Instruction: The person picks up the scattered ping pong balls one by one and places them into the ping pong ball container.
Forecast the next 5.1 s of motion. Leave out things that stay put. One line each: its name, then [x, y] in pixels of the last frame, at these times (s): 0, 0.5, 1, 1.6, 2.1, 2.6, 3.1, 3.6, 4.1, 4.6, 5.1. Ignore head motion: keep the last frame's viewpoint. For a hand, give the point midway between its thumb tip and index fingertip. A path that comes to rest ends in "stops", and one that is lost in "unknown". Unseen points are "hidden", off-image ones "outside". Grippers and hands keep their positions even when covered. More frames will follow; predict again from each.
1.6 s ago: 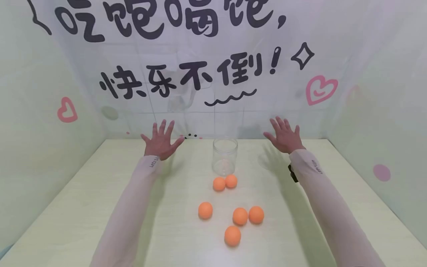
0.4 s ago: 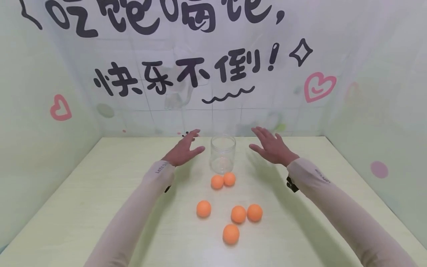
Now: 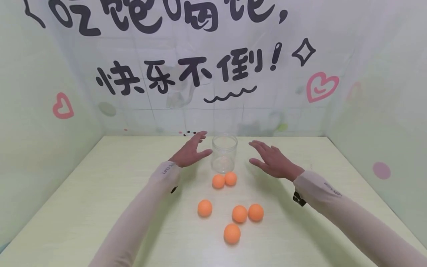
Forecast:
orange ping pong ball: [256, 213] [256, 213] [256, 213] [255, 212] [257, 214] [257, 216] [256, 216] [257, 216] [261, 211] [258, 172] [233, 135]
left hand: [203, 141] [209, 138] [215, 138] stops
right hand: [244, 152] [242, 179] [243, 199] [242, 215] [244, 217] [244, 219] [245, 220] [245, 221] [250, 214] [246, 178] [223, 140]

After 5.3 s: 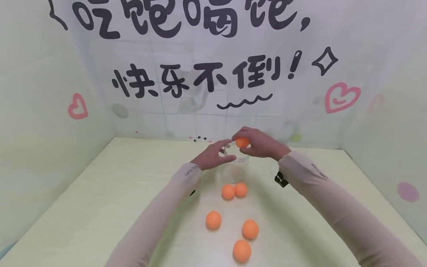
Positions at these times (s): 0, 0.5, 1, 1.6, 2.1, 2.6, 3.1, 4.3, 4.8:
orange ping pong ball: [242, 141] [238, 149] [237, 150] [236, 174] stops
right hand: [230, 146] [226, 151] [226, 153] [226, 153] [227, 152] [234, 155] [239, 171] [234, 191] [236, 193]

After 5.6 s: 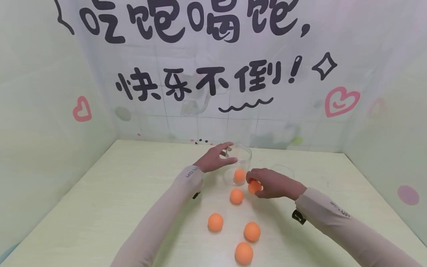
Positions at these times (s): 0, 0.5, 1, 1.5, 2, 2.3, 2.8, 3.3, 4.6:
orange ping pong ball: [255, 187] [258, 162] [241, 150] [239, 154] [238, 155] [237, 155] [230, 171] stops
right hand: [247, 189] [250, 165] [233, 151] [230, 156] [228, 157] [228, 157] [227, 157] [228, 157] [244, 167]

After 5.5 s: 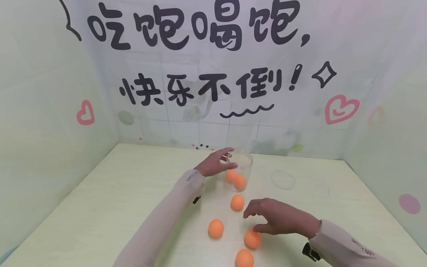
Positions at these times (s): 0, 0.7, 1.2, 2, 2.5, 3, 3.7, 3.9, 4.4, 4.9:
orange ping pong ball: [253, 239] [252, 239] [253, 234] [263, 197] [265, 176] [260, 148] [241, 156] [241, 158] stops
right hand: [243, 225] [244, 239] [244, 236] [255, 199] [256, 178] [251, 151] [231, 159] [231, 162] stops

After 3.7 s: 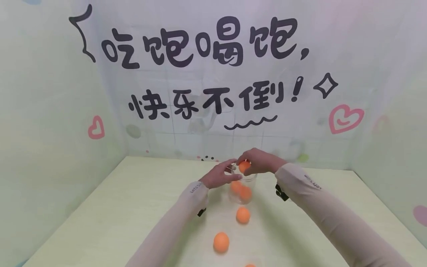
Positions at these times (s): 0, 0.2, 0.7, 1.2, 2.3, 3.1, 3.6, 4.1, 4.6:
orange ping pong ball: [245, 166] [245, 168] [245, 170] [243, 170] [248, 180] stops
left hand: [234, 168] [235, 169] [235, 169] [234, 169] [234, 168] [234, 168] [234, 168] [234, 167] [225, 177]

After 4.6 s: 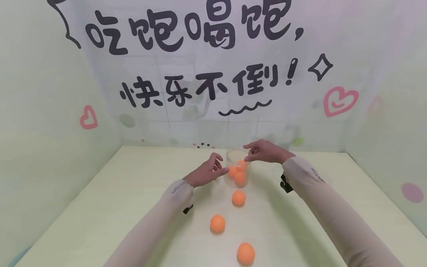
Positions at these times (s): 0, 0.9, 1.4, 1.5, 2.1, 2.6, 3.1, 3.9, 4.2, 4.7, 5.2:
orange ping pong ball: [238, 198] [238, 198] [238, 198] [237, 199] [231, 194] [228, 183] [222, 169] [232, 151] [233, 154] stops
left hand: [219, 165] [236, 200] [235, 201] [234, 201] [228, 195] [224, 186] [220, 172] [229, 152] [232, 155] stops

